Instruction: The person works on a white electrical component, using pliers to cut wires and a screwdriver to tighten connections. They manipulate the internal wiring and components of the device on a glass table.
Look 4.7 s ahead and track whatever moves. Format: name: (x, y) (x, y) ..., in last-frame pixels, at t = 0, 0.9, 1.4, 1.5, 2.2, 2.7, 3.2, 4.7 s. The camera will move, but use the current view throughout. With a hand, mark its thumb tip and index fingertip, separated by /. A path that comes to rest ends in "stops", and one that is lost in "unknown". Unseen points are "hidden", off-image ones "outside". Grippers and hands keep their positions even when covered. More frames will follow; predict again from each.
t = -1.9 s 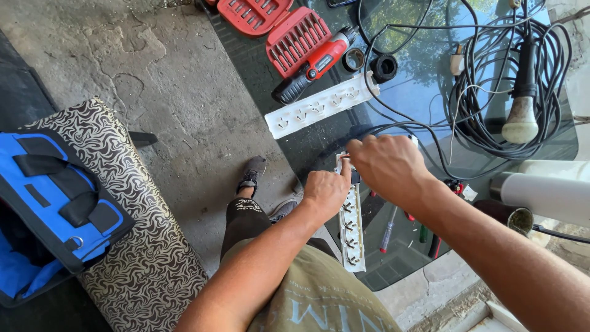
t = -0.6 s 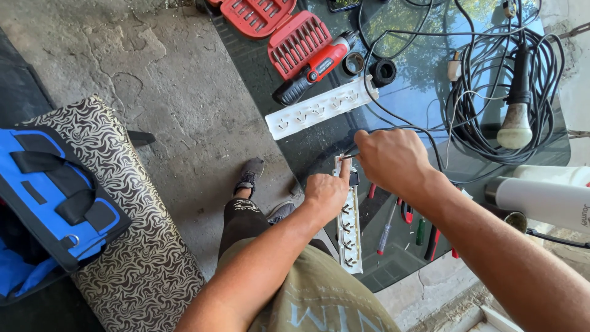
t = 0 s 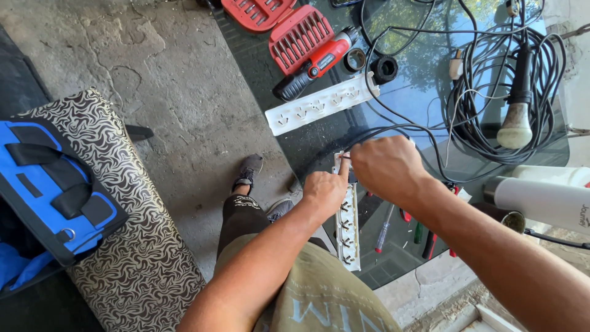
black and yellow screwdriver: (350, 158) (350, 156) (350, 156) (351, 156) (346, 157) (349, 156) (351, 157) (436, 194)
right hand: (368, 159)/(367, 160) (373, 156)/(374, 165) (376, 154)/(375, 158) (375, 155)/(369, 153) (372, 160)/(361, 155) (361, 155)/(374, 160) (368, 164)/(369, 161) (420, 197)/(425, 193)

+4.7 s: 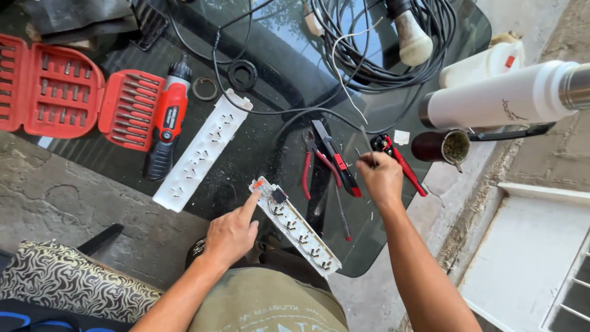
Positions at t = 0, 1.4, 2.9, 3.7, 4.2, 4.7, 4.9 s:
black and yellow screwdriver: (371, 155) (362, 154) (368, 185) (381, 245) (378, 242) (382, 203) (388, 197)
red-handled cutting pliers: (314, 157) (314, 157) (314, 157) (305, 157) (305, 139) (306, 119) (306, 119)
red and black utility knife: (336, 158) (336, 158) (336, 158) (358, 209) (356, 211) (353, 205) (353, 205)
left hand: (255, 226)/(258, 191) (241, 226)/(242, 210) (254, 228)/(256, 217) (307, 197)/(303, 196) (309, 170)/(306, 171) (306, 151)/(310, 152) (264, 188)/(273, 178)
right hand: (358, 166)/(361, 159) (356, 159)/(357, 154) (352, 189)/(361, 181) (370, 244)/(379, 232) (367, 241)/(374, 229) (376, 205)/(385, 197) (383, 202)/(388, 199)

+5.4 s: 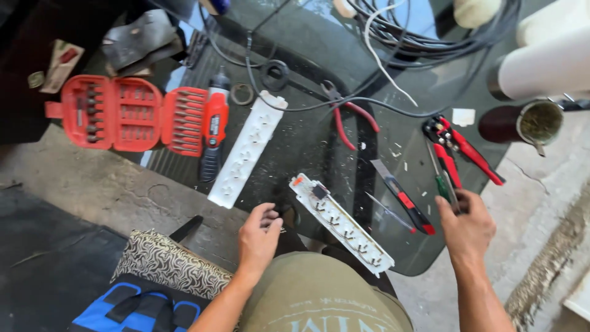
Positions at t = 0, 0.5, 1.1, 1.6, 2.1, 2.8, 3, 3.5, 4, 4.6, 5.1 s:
black and yellow screwdriver: (454, 196) (380, 255) (383, 255) (389, 254) (367, 263) (358, 278) (356, 283) (376, 268) (423, 243) (439, 206) (429, 162)
white power strip cover: (247, 149) (247, 149) (253, 148) (231, 206) (274, 209) (299, 232) (306, 244) (260, 195) (265, 166) (263, 159) (263, 159)
left hand: (278, 221)/(273, 207) (249, 206)/(242, 191) (254, 175)/(250, 145) (225, 219)/(244, 189) (276, 241)/(285, 193) (287, 246)/(287, 214) (270, 239)/(270, 219) (238, 183)/(233, 163) (251, 139)/(254, 125) (263, 161)/(261, 141) (294, 228)/(300, 197)
right hand: (439, 201)/(455, 194) (369, 252)/(378, 239) (372, 254)/(377, 245) (380, 254)/(383, 246) (344, 265)/(354, 241) (341, 277)/(352, 243) (348, 285)/(356, 251) (364, 267)/(364, 254) (408, 242)/(411, 238) (420, 205)/(419, 202) (410, 164)/(414, 159)

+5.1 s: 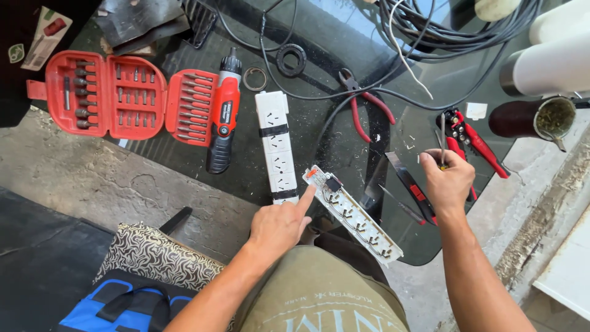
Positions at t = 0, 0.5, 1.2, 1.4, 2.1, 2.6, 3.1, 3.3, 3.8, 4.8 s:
black and yellow screwdriver: (442, 155) (448, 174) (442, 198) (434, 236) (458, 175) (445, 139) (420, 144) (431, 146) (337, 163) (318, 161)
left hand: (308, 220)/(314, 189) (296, 204)/(308, 177) (292, 210)/(307, 176) (299, 209)/(307, 176) (304, 211)/(310, 171) (303, 228)/(306, 192) (306, 231)/(311, 198) (305, 232)/(310, 199) (298, 215)/(308, 179) (293, 214)/(307, 177)
right hand: (423, 157)/(427, 152) (431, 173)/(434, 168) (430, 196)/(435, 195) (421, 238)/(422, 233) (440, 176)/(438, 173) (428, 144)/(429, 140) (417, 148)/(418, 145) (424, 150)/(428, 147) (326, 172)/(327, 173) (312, 172)/(317, 173)

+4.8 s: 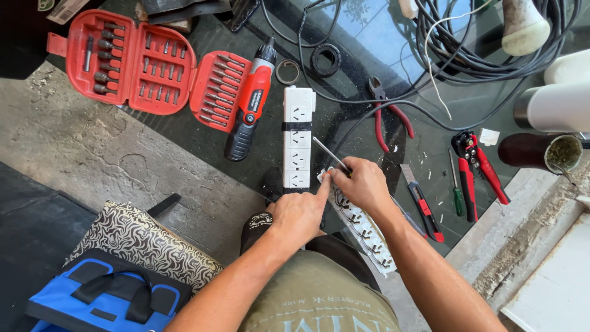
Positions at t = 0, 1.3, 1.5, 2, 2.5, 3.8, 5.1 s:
black and yellow screwdriver: (339, 163) (343, 157) (342, 157) (340, 157) (340, 157) (357, 192) (342, 185)
left hand: (310, 212)/(328, 177) (314, 210)/(330, 178) (314, 207)/(327, 175) (315, 222)/(325, 175) (317, 203)/(326, 175) (316, 209)/(326, 173) (321, 206)/(327, 172)
right hand: (333, 173)/(337, 175) (332, 176)/(333, 172) (333, 174)/(336, 177) (330, 174)/(334, 177) (330, 173)/(336, 179) (370, 200)/(364, 192) (354, 195)/(359, 202)

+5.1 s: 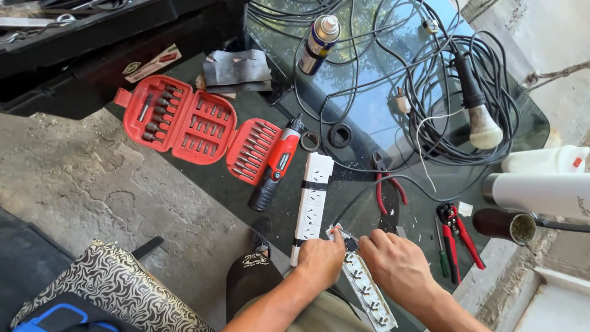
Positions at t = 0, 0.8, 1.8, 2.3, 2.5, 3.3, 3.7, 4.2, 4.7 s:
black and yellow screwdriver: (357, 240) (354, 239) (357, 237) (354, 234) (357, 234) (352, 234) (344, 232) (350, 230) (347, 225)
right hand: (367, 249)/(372, 256) (361, 248)/(371, 249) (373, 246)/(375, 249) (376, 246)/(373, 248) (376, 249)/(375, 250) (358, 238)/(359, 242) (365, 245)/(360, 246) (358, 233)/(354, 230) (372, 255)/(359, 237)

